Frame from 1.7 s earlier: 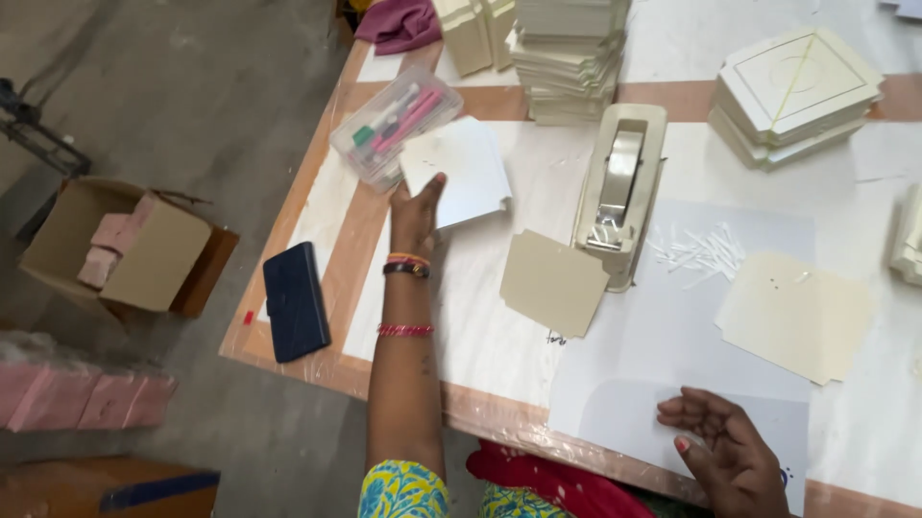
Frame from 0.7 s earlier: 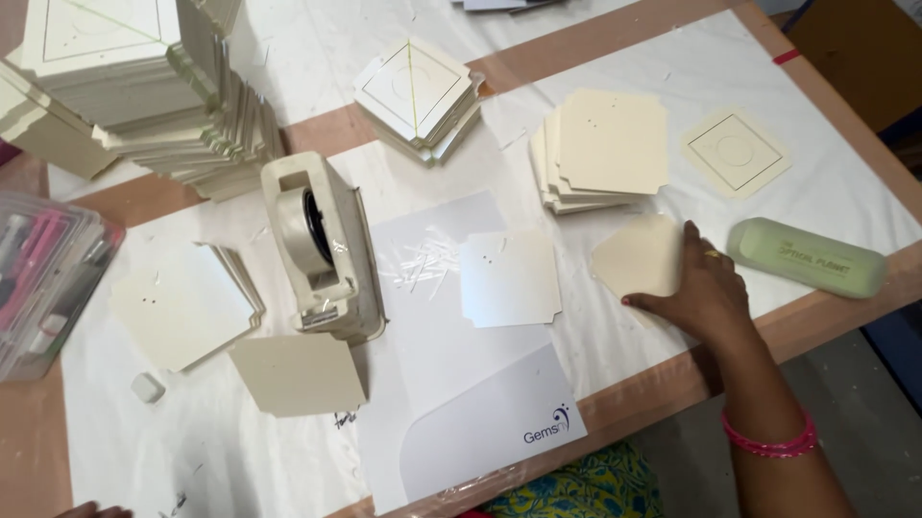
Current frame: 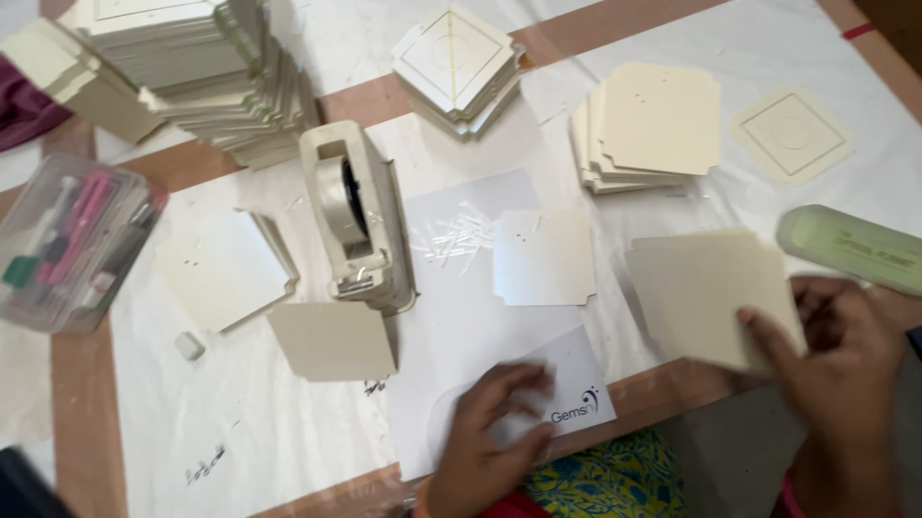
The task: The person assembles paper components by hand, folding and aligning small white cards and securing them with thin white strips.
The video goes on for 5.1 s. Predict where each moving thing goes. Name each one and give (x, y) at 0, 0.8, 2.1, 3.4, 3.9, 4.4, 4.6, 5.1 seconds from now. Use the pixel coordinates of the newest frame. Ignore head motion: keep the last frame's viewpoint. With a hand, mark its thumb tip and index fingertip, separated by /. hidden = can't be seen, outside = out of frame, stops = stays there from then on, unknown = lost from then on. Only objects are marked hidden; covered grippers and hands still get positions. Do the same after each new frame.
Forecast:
thin stack of cream cards with gold square and circle: (713, 299) (486, 381) (501, 386) (496, 387) (489, 388) (435, 433) (464, 400) (486, 389)
cream notched cards with gold print and attached strip: (543, 258) (543, 258) (543, 258) (534, 280) (574, 255) (577, 331) (616, 354) (588, 416)
left hand: (545, 433)/(535, 368) (460, 418)/(457, 385) (474, 428)/(475, 389) (466, 427)/(469, 386) (457, 432)/(456, 388) (400, 465)/(392, 416) (436, 438)/(391, 387) (552, 478)/(554, 441)
right hand: (734, 319)/(764, 295) (676, 215)/(679, 213) (550, 129)/(551, 131) (555, 307)/(536, 215) (605, 235)/(597, 209) (621, 357)/(624, 369) (676, 368)/(677, 374) (614, 495)/(692, 364)

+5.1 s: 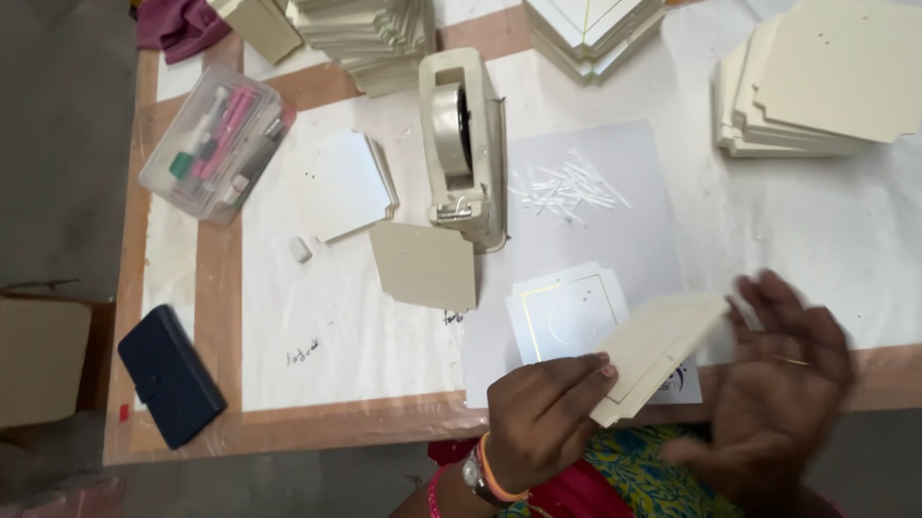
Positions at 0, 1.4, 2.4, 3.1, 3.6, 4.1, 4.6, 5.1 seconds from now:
cream notched cards with gold print and attached strip: (658, 355) (619, 368) (613, 400) (605, 403) (628, 389) (620, 373) (642, 378) (384, 336)
left hand: (605, 407)/(614, 368) (631, 464)/(590, 323) (632, 490)/(582, 329) (631, 499)/(573, 333) (528, 419)/(563, 325) (510, 350)/(553, 329) (598, 418)/(597, 385) (351, 354)/(333, 315)
right hand: (666, 430)/(801, 321) (653, 428)/(614, 298) (649, 456)/(605, 313) (666, 473)/(608, 309) (749, 374)/(642, 309) (734, 378)/(655, 309) (672, 393)/(726, 308) (672, 368)/(691, 317)

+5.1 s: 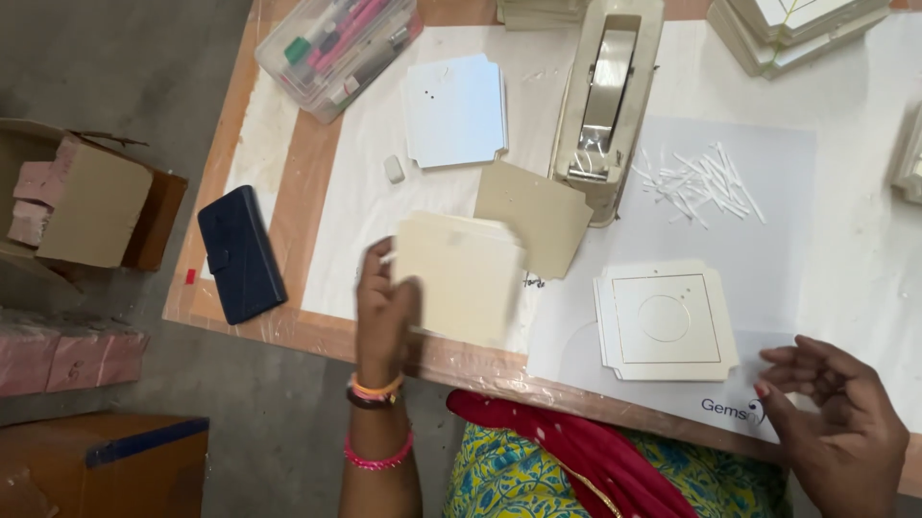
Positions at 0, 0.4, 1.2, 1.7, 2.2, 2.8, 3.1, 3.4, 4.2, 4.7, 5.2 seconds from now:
thin stack of cream cards with gold square and circle: (664, 319) (664, 319) (664, 319) (664, 319) (664, 319) (669, 320) (662, 316) (674, 312) (741, 328) (744, 320) (736, 311)
cream notched cards with gold print and attached strip: (457, 276) (428, 259) (418, 262) stops
single cream notched card with gold print: (533, 216) (533, 216) (526, 223) (635, 331) (596, 297) (569, 298) (532, 275) (638, 305) (693, 316) (689, 310) (696, 310)
left hand: (423, 285)/(412, 241) (417, 251)/(371, 216) (505, 240)/(461, 194) (581, 330)/(568, 319) (550, 303)/(540, 291) (530, 308)/(521, 296) (501, 306)/(494, 292) (618, 363)/(612, 312) (668, 343)/(634, 270) (659, 345)/(618, 274) (621, 310)/(611, 289)
right hand: (764, 389)/(805, 343) (681, 374)/(745, 312) (663, 366)/(731, 292) (721, 352)/(763, 289) (690, 325)/(735, 271) (675, 329)/(715, 297) (678, 321)/(712, 293) (701, 325)/(718, 285) (728, 359)/(760, 315) (749, 297)/(784, 269) (717, 192)/(719, 192)

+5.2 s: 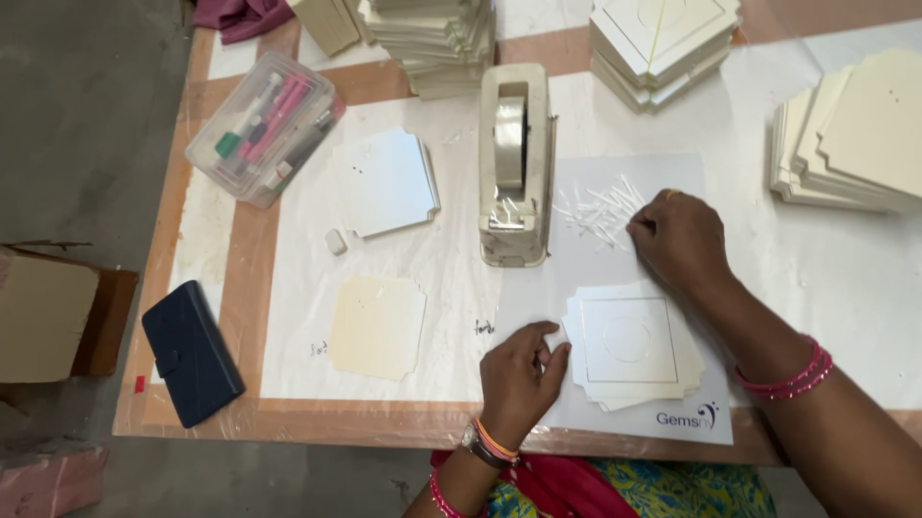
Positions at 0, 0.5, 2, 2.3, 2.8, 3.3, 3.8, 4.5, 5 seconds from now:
thin white strip: hidden (658, 231) (619, 392) (611, 385) (605, 394) (612, 398) (615, 396) (625, 395) (627, 405)
left hand: (566, 347)/(555, 329) (559, 342)/(551, 325) (626, 423)/(623, 413) (615, 408)/(612, 400) (599, 398)/(593, 390) (609, 410)/(597, 395) (609, 407)/(612, 390) (619, 403)/(622, 389) (623, 404)/(622, 403)
right hand: (633, 227)/(636, 227) (636, 224)/(643, 221) (630, 387)/(620, 374) (624, 395)/(620, 375) (617, 413)/(612, 377) (626, 408)/(623, 396) (633, 409)/(629, 399) (635, 402)/(642, 408) (637, 407)/(640, 394)

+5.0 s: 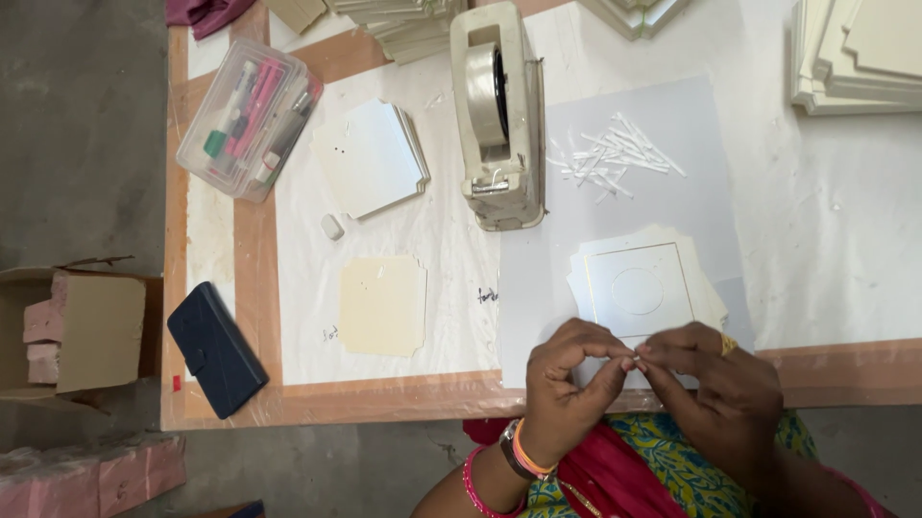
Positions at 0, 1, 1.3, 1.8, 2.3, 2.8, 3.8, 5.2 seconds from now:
single cream notched card with gold print: (635, 291) (631, 303) (652, 329) (654, 337) (657, 366) (652, 383) (656, 393) (679, 360)
thin white strip: (635, 358) (672, 319) (666, 333) (660, 342) hidden hidden (687, 376) hidden
left hand: (630, 359)/(629, 357) (604, 310)/(598, 277) (631, 361)/(635, 328) (639, 375)/(647, 337) (648, 410)/(663, 349) (656, 365)/(655, 365) (665, 368)/(661, 368) (599, 356)/(597, 335)
right hand: (647, 359)/(649, 346) (673, 335)/(676, 322) (667, 338)/(676, 330) (658, 343)/(671, 332) (667, 351)/(682, 344) (663, 370)/(681, 364) (675, 373)/(690, 361) (742, 330)/(704, 320)

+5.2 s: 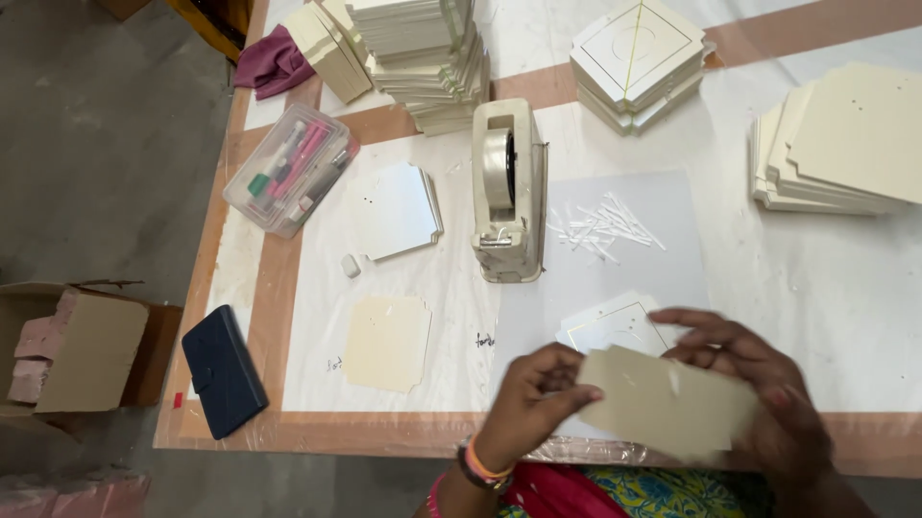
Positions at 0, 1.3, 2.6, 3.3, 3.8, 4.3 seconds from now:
thin stack of cream cards with gold square and circle: (615, 328) (677, 333) stops
single cream notched card with gold print: (666, 404) (548, 345) (560, 347) stops
left hand: (595, 396)/(593, 378) (529, 350)/(490, 306) (605, 225)/(601, 221) (613, 227)/(607, 224) (610, 225)/(605, 218) (631, 333)/(622, 326)
right hand: (719, 377)/(688, 369) (649, 377)/(719, 282) (652, 364)/(668, 324) (655, 350)/(654, 328) (665, 353)/(664, 332) (671, 324)/(657, 314)

